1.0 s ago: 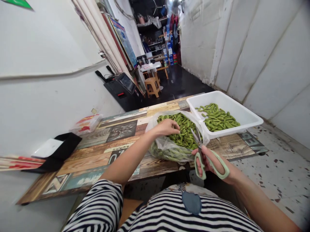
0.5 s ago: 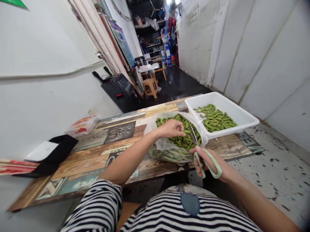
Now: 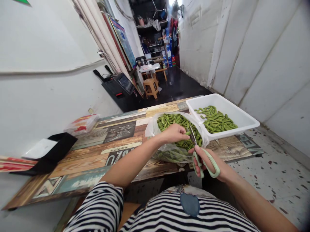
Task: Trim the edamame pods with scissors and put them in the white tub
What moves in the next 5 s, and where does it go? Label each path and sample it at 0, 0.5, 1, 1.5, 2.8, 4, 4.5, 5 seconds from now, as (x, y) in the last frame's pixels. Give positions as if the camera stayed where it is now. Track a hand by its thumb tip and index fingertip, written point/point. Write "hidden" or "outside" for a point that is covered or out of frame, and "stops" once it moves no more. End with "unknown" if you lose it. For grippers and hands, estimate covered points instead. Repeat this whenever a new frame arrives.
scissors with pale green handles: (198, 150) (197, 150) (198, 149) (196, 156) (198, 146) (191, 147) stops
plastic bag of edamame: (177, 139) (177, 139) (177, 139) (177, 139) (176, 132) stops
green edamame pod: (188, 134) (185, 129) (189, 132) (197, 113) hidden hidden hidden hidden
left hand: (191, 138)/(182, 139) (188, 126)/(182, 131) (191, 127)/(185, 132) (199, 111)/(201, 110) (175, 143)/(172, 131) (177, 129)/(176, 136) (181, 132)/(178, 134) (182, 130)/(178, 130)
right hand: (193, 146)/(190, 154) (194, 146)/(188, 153) (195, 145)/(189, 152) (194, 149)/(188, 158) (190, 147)/(194, 140) (188, 145)/(186, 152) (186, 145)/(190, 153) (187, 143)/(184, 150)

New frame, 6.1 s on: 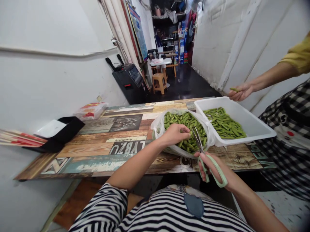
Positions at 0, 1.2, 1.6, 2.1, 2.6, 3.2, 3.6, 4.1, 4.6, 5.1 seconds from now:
green edamame pod: (190, 133) (189, 133) (171, 127) hidden hidden hidden hidden hidden hidden hidden
green edamame pod: hidden hidden hidden hidden (187, 135) (183, 126) (186, 135) (187, 137) (181, 134) hidden
left hand: (190, 135)/(190, 135) (191, 133)/(187, 133) (177, 123)/(174, 123) (182, 135)/(181, 136) (189, 134)/(184, 140) (189, 125)/(183, 131) (188, 130)/(183, 130) (191, 133)/(186, 135) (185, 131)/(181, 131) (187, 137)/(189, 133)
right hand: (199, 153)/(195, 159) (198, 149)/(191, 154) (198, 150)/(192, 155) (196, 153)/(194, 163) (195, 155)/(192, 157) (198, 150)/(193, 156) (196, 151)/(190, 156) (195, 150)/(195, 163) (196, 150)/(193, 156) (203, 151)/(197, 156)

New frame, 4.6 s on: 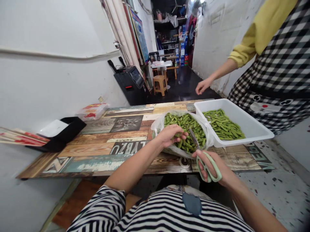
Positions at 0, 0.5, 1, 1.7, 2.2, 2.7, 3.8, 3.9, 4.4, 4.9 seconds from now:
scissors with pale green handles: (200, 153) (204, 154) (202, 153) (202, 154) (199, 156) (209, 162) (202, 152) (201, 153) (199, 153) (207, 156)
green edamame pod: hidden hidden (191, 134) (193, 136) (202, 119) hidden hidden hidden hidden hidden
green edamame pod: hidden hidden hidden hidden hidden hidden (190, 132) (189, 130) (190, 139) hidden
left hand: (184, 132)/(181, 131) (186, 138)/(188, 134) (192, 136)/(191, 136) (195, 134)/(190, 136) (199, 124)/(198, 126) (197, 131)/(200, 131) (192, 131)/(188, 129) (189, 127)/(185, 126) (190, 136)/(187, 136) (196, 126)/(196, 125)
right hand: (195, 150)/(192, 156) (202, 151)/(196, 157) (195, 153)/(199, 163) (200, 151)/(193, 157) (200, 151)/(193, 160) (209, 157)/(199, 162) (198, 149)/(192, 155) (200, 149)/(192, 156) (195, 149)/(191, 156) (205, 152)/(196, 156)

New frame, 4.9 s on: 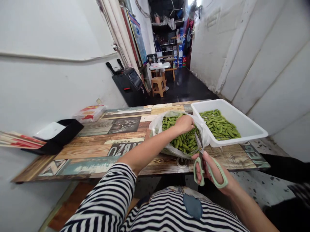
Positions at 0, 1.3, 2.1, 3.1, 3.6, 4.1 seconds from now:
scissors with pale green handles: (202, 155) (202, 154) (199, 148) (198, 152) (202, 154) (198, 149)
left hand: (193, 126)/(193, 126) (185, 121)/(185, 120) (192, 133)/(185, 135) (192, 124)/(191, 127) (187, 123)/(189, 122) (190, 133)/(187, 133)
right hand: (201, 151)/(192, 156) (201, 150)/(193, 156) (194, 145)/(191, 152) (196, 146)/(189, 154) (201, 149)/(194, 157) (194, 144)/(189, 151)

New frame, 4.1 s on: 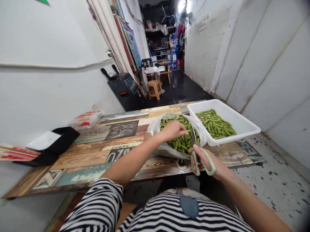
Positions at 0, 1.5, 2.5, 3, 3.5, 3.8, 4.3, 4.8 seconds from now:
scissors with pale green handles: (197, 149) (196, 149) (200, 152) (198, 151) (198, 151) (193, 158) (212, 160) (205, 157)
left hand: (188, 133)/(185, 134) (187, 129)/(182, 131) (189, 136)/(188, 137) (190, 133)/(188, 134) (192, 134)/(186, 135) (207, 117)/(210, 109) (199, 147)/(198, 139) (179, 122)/(182, 120)
right hand: (192, 144)/(188, 152) (191, 144)/(188, 154) (194, 151)/(196, 161) (196, 148)/(191, 156) (195, 146)/(190, 156) (193, 155)/(188, 165) (212, 156)/(202, 159) (203, 154)/(195, 158)

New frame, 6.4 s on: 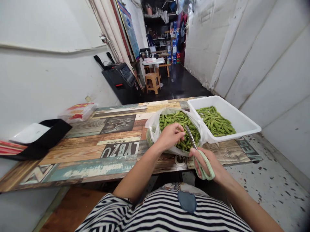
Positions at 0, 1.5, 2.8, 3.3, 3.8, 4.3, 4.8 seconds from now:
green edamame pod: hidden hidden (186, 129) (186, 130) (182, 128) (182, 127) (177, 129)
left hand: (185, 133)/(184, 132) (187, 128)/(182, 127) (186, 130)/(186, 130) (186, 130)/(186, 132) (189, 127)/(187, 123) (188, 127)/(184, 128) (180, 126)/(177, 125)
right hand: (191, 149)/(191, 158) (194, 149)/(190, 159) (198, 149)/(194, 154) (190, 148)/(195, 157) (196, 144)/(188, 151) (193, 146)/(186, 151) (195, 145)/(190, 151)

